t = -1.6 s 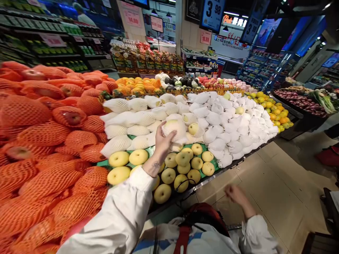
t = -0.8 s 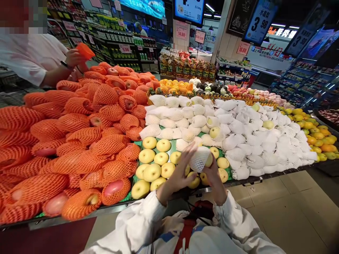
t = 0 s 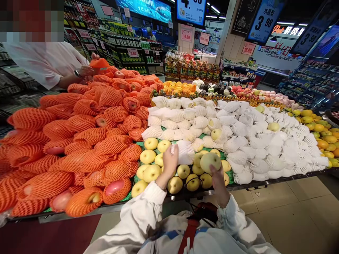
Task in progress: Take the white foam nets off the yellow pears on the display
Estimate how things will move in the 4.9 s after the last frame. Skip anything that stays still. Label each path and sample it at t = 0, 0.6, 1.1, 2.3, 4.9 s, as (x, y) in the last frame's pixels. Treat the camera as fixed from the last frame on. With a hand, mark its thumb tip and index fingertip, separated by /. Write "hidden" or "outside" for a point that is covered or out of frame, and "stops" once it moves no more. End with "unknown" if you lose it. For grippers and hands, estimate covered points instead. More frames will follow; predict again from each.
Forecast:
yellow pear: (210, 163) (230, 172) (232, 172) (225, 161) (174, 139)
white foam net: (184, 152) (180, 144) (168, 146) (168, 146) hidden
yellow pear: (198, 145) (198, 145) (191, 137) (207, 147) (191, 184)
white foam net: (197, 144) (197, 144) (191, 136) (211, 144) (215, 172)
left hand: (177, 145)/(175, 151) (190, 145)/(186, 138) (211, 145)/(212, 133) (211, 154)/(207, 139) (183, 189)/(196, 164)
right hand: (210, 164)/(212, 157) (238, 167)/(230, 166) (236, 167)/(234, 166) (235, 156)/(224, 149) (214, 168)/(218, 159)

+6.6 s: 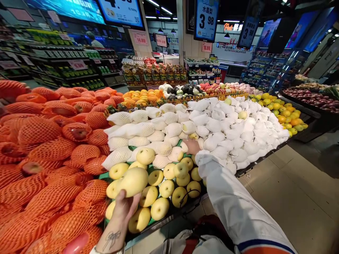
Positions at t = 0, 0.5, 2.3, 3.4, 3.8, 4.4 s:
yellow pear: (132, 182) (186, 142) (190, 150) stops
yellow pear: (187, 146) (215, 149) (214, 183) (181, 141) stops
white foam net: (188, 145) (213, 149) (213, 179) (125, 168) (135, 162) (138, 168)
left hand: (125, 187)/(130, 171) (192, 146)/(185, 138) unknown
right hand: (184, 148)/(185, 141) (210, 153)/(219, 144) (213, 193)/(221, 176) (180, 148)/(179, 135) (196, 144)/(197, 141) (193, 142)/(196, 140)

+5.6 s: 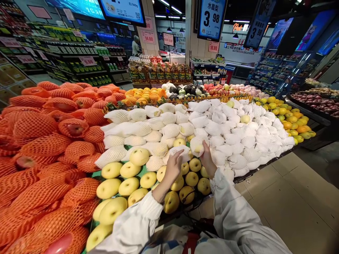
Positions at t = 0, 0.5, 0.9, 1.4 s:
white foam net: (177, 154) (189, 157) (178, 153) (183, 156)
pear in white foam net: hidden (197, 159) (162, 152) (167, 155)
pear in white foam wrapping: hidden hidden (195, 146) (218, 129)
left hand: (183, 155)/(185, 152) (188, 155)/(190, 155) (151, 155)/(160, 147) (158, 157)/(167, 147)

